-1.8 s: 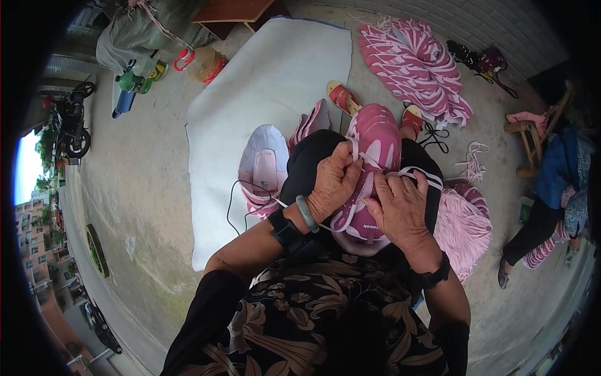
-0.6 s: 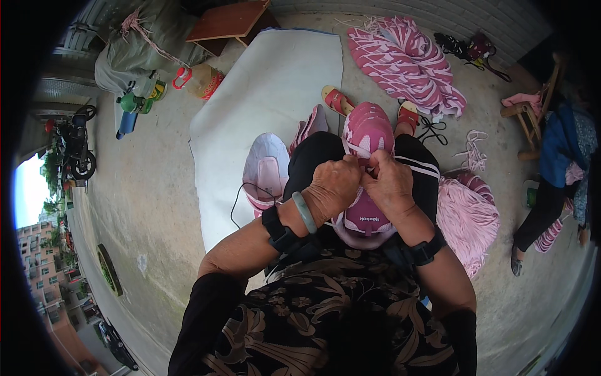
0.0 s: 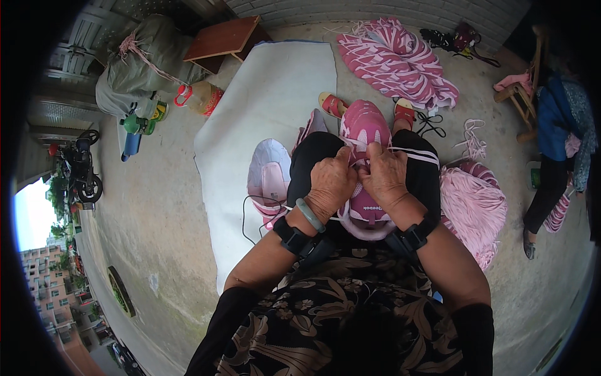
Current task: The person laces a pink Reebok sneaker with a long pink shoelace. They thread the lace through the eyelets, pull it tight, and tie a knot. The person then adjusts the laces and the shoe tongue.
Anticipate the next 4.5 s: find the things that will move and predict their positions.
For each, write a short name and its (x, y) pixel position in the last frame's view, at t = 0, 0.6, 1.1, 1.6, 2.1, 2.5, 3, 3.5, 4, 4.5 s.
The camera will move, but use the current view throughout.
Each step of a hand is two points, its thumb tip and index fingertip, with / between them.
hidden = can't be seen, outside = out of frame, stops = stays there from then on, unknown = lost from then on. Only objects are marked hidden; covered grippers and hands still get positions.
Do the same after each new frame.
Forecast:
long pink shoelace: (362, 155) (365, 152) (364, 152) (363, 155) (373, 158) (381, 155) (366, 167) (370, 164) (364, 167) (369, 171)
left hand: (349, 169)/(347, 152) (350, 167)/(351, 151) (357, 165)/(359, 154) (350, 168)/(366, 162) (343, 167)/(344, 147) (352, 168)/(357, 138) (333, 154)/(334, 140) (354, 166)/(363, 157) (344, 155)/(344, 158) (358, 145)/(354, 151)
right hand: (365, 167)/(371, 154) (363, 163)/(370, 150) (369, 159)/(367, 152) (366, 170)/(366, 166) (453, 221)/(456, 225) (460, 242)/(464, 245) (394, 192)/(399, 180) (390, 195)/(392, 190) (395, 189)/(396, 185) (508, 266)/(516, 256)

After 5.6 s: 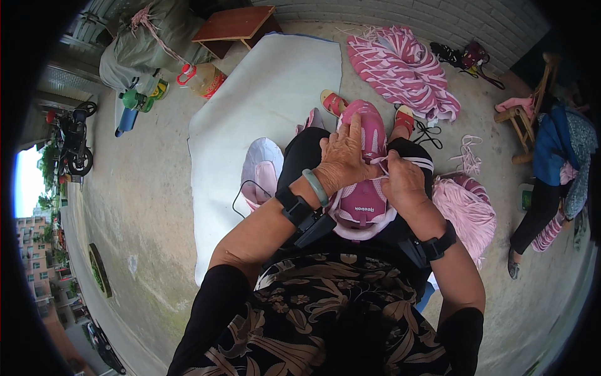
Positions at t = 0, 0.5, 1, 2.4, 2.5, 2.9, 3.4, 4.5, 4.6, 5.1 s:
long pink shoelace: (379, 163) (382, 169) (387, 163) (356, 164) (359, 164) (362, 165) (370, 167) (358, 167) stops
left hand: (376, 174)/(354, 114) (368, 170)/(359, 115) (371, 169)/(381, 148) (118, 240)/(122, 250) (127, 235)/(133, 242) (101, 198)/(106, 186) (101, 197)/(106, 198) (106, 273)/(108, 275) (105, 274)/(107, 277) (108, 257)/(113, 261)
right hand: (390, 178)/(390, 153) (393, 181)/(394, 158) (385, 172)/(378, 162) (402, 163)/(401, 158) (399, 154)/(398, 149) (388, 148)/(389, 144) (434, 142)/(432, 140) (397, 144)/(392, 137) (395, 146)/(390, 139) (393, 146)/(396, 140)

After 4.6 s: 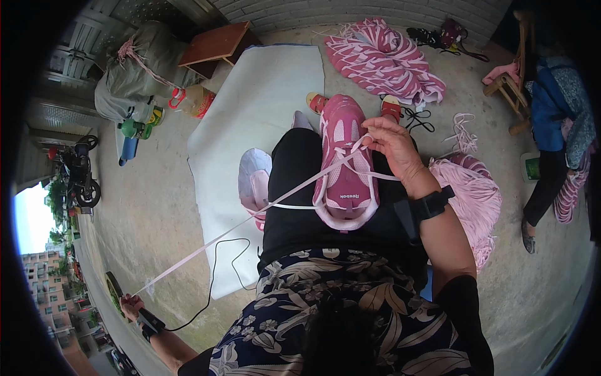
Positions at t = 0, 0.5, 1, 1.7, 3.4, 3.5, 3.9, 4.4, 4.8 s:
long pink shoelace: (343, 160) (343, 159) (347, 160) (347, 160) (323, 164) (314, 169) (343, 153) (342, 154) (389, 146)
left hand: (121, 292)/(123, 295) (122, 276)/(127, 279) (137, 273)/(142, 276) (138, 284)/(141, 288) (224, 132)/(231, 132) (257, 136)/(265, 138) (341, 152)/(347, 155) (340, 147)/(345, 129) (380, 162)/(398, 153)
right hand: (371, 131)/(366, 125) (372, 133)/(374, 127) (363, 136)/(360, 136) (361, 142)/(370, 144) unknown

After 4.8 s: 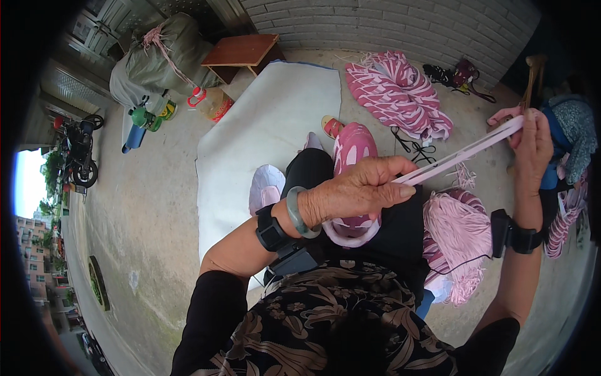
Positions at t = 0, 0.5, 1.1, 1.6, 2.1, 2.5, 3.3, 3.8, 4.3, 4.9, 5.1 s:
pink Reebok sneaker: (354, 182) (354, 182) (358, 176) (357, 175) (359, 169) (359, 173) (357, 177) (348, 179) (341, 181) (344, 176) (349, 175)
long pink shoelace: (413, 178) (370, 208) (366, 186) (365, 184) (363, 177) (367, 178) (364, 181) (358, 181) (355, 189) (355, 179) (358, 181)
left hand: (411, 191)/(423, 185) (400, 272)/(390, 267) (379, 274)/(375, 271) (376, 262)/(374, 258) (376, 253)/(373, 248) (383, 266)/(385, 259) (396, 287)/(393, 282) (396, 278)/(389, 274) (387, 275)/(380, 273) (391, 273)/(386, 269) (389, 275)/(384, 270)
right hand: (528, 111)/(521, 110) (478, 196)/(482, 195) (385, 178)/(382, 174) (381, 177)/(383, 173) (379, 165)/(384, 170) (384, 153)/(388, 155) (385, 170)/(379, 167) (368, 170)/(366, 166) (367, 172)/(367, 173) (367, 168)/(366, 165) (360, 168)/(363, 166)

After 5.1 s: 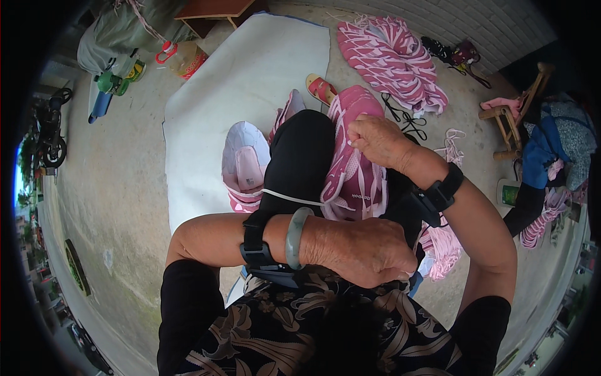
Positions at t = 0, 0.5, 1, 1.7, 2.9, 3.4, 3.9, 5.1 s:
pink Reebok sneaker: (356, 155) (372, 159) (375, 165) (387, 189) (357, 157) (359, 152) stops
long pink shoelace: (360, 160) (367, 160) (372, 170) (381, 178) (363, 157) (361, 151) (356, 142) (359, 154)
left hand: (399, 277)/(395, 272) (400, 278)/(411, 277) (404, 340)/(419, 332) (379, 323)/(382, 307) (316, 176)/(327, 162) (130, 157)/(129, 155) (82, 122)/(81, 141) (343, 156)/(349, 157)
right hand: (356, 140)/(359, 139) (332, 130)/(343, 136) (365, 128)/(370, 122) (400, 212)/(402, 208) (411, 189)/(411, 185) (542, 244)/(545, 238) (544, 224)/(539, 227) (407, 159)/(403, 157)

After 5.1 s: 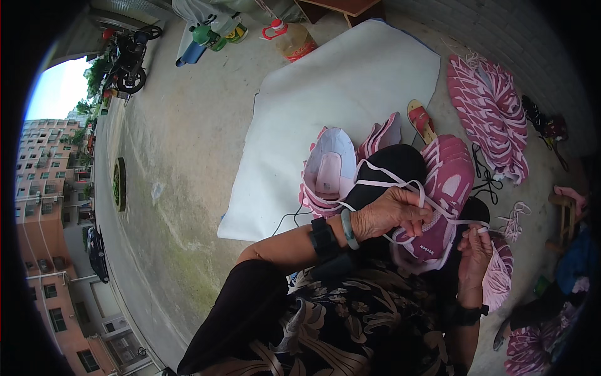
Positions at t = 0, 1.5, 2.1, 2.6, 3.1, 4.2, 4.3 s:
long pink shoelace: (439, 211) (438, 206) (438, 198) (440, 201) (441, 195) (436, 193) (437, 193)
left hand: (427, 212)/(432, 215) (424, 196)/(421, 197) (429, 190)/(424, 192) (433, 194)/(429, 192) (436, 194)/(424, 189) (423, 204)/(431, 192) (425, 203)/(433, 190)
right hand: (475, 230)/(473, 226) (453, 216)/(462, 221) (438, 225)/(443, 206) (440, 238)/(448, 214) (451, 224)/(455, 201) (432, 205)/(436, 201) (432, 204)/(436, 202)

